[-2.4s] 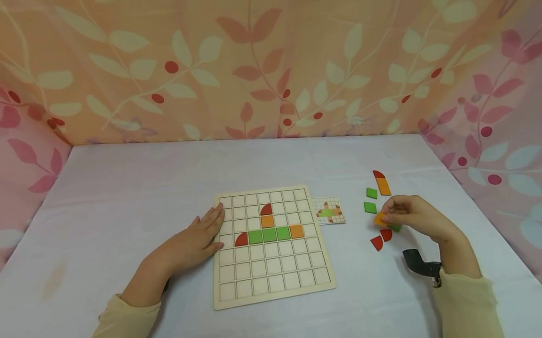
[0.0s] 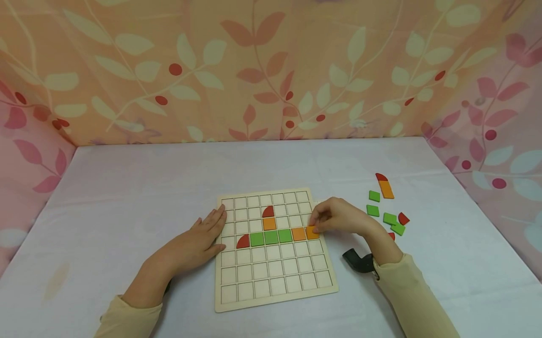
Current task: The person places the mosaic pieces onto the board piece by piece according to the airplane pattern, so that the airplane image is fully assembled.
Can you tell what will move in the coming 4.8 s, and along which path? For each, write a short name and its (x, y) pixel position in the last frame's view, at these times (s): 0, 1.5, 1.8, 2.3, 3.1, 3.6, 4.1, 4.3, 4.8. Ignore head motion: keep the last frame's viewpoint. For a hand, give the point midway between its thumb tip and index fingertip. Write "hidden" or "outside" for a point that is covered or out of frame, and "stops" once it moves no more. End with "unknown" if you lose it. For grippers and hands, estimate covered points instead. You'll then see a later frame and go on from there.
red quarter-circle tile: (381, 177) (381, 177) (381, 177) (381, 177) (380, 178) (381, 177) (379, 174) (375, 172) (360, 173)
right hand: (312, 231) (360, 196) (374, 188) (388, 176) (380, 177) (381, 179) (380, 173) (376, 171) (362, 172)

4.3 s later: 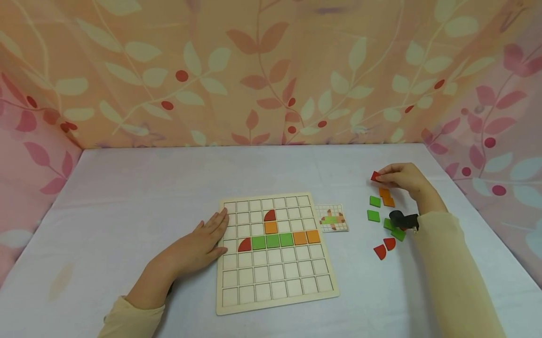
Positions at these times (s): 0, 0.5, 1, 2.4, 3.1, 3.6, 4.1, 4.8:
red quarter-circle tile: (376, 177) (361, 178) (341, 190) (306, 224) stops
right hand: (377, 176) (363, 177) (343, 189) (308, 226) (309, 225) (330, 212) (362, 202) (376, 209)

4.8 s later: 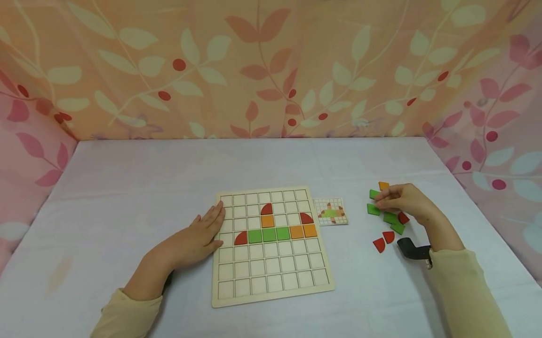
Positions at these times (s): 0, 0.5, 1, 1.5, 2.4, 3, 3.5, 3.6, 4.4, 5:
red quarter-circle tile: (403, 218) (403, 218) (403, 217) (403, 218) (404, 219) (391, 203) (351, 202) (343, 203) (272, 219) (236, 244)
right hand: (376, 203) (380, 203) (401, 213) (402, 219) (402, 220) (390, 203) (352, 201) (344, 202) (272, 219) (234, 245)

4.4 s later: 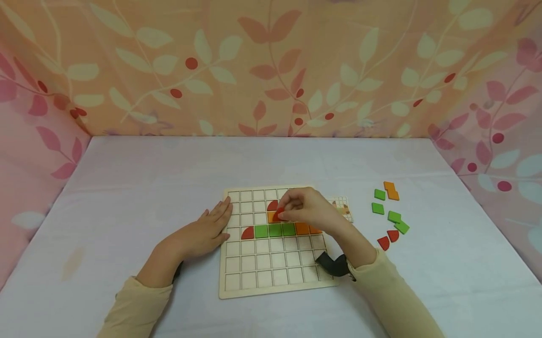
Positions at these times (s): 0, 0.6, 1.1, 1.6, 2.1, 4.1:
red quarter-circle tile: (279, 215) (244, 238) (235, 248) stops
right hand: (278, 215) (241, 239) (234, 246) (235, 248) (236, 246) (379, 219)

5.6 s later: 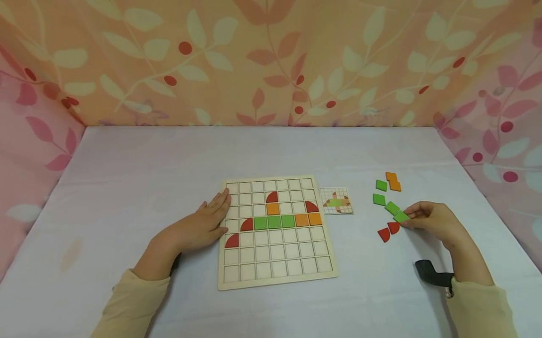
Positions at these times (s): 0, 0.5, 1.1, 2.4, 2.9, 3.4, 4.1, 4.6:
green square tile: (401, 218) (401, 214) (376, 207) (291, 217) (263, 223) (247, 234) stops
right hand: (404, 219) (405, 212) (382, 206) (295, 215) (264, 225) (245, 233) stops

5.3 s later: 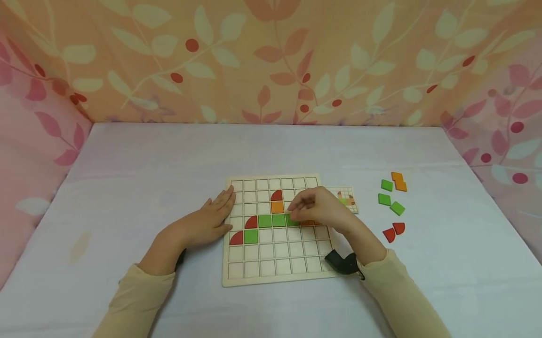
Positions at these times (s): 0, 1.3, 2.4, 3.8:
green square tile: (397, 208) (397, 208) (397, 207) (389, 196)
right hand: (289, 216) (378, 199) (399, 205) (392, 195)

